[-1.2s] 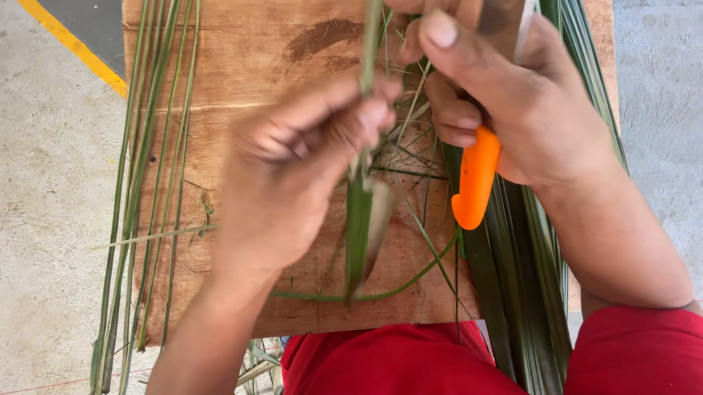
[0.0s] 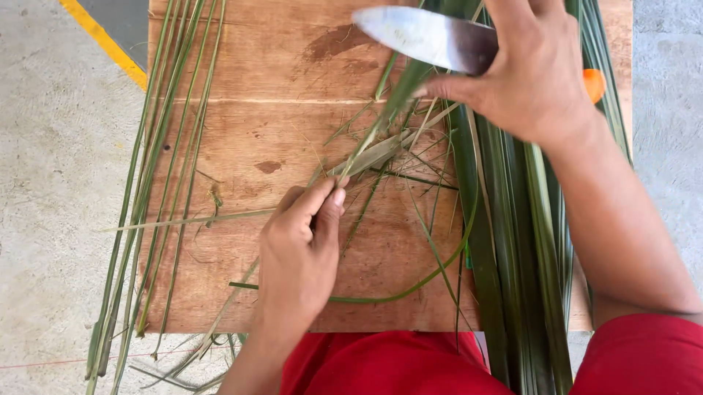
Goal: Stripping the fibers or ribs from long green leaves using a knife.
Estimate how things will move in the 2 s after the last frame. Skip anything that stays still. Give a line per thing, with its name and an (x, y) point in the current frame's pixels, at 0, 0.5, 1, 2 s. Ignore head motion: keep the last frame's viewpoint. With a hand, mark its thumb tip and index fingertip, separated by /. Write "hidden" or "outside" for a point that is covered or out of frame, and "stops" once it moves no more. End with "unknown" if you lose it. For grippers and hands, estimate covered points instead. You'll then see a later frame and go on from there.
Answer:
knife with orange handle: (475, 49) (416, 185) (440, 151) (484, 84)
long green palm leaf: (404, 90) (407, 81) (429, 106) (411, 155)
left hand: (339, 196)/(333, 177) (356, 199)/(370, 200) (361, 232)/(377, 226) (329, 303)/(343, 298)
right hand: (430, 91)/outside (374, 217)/(393, 168) (393, 170)/(428, 133) (451, 101)/(483, 14)

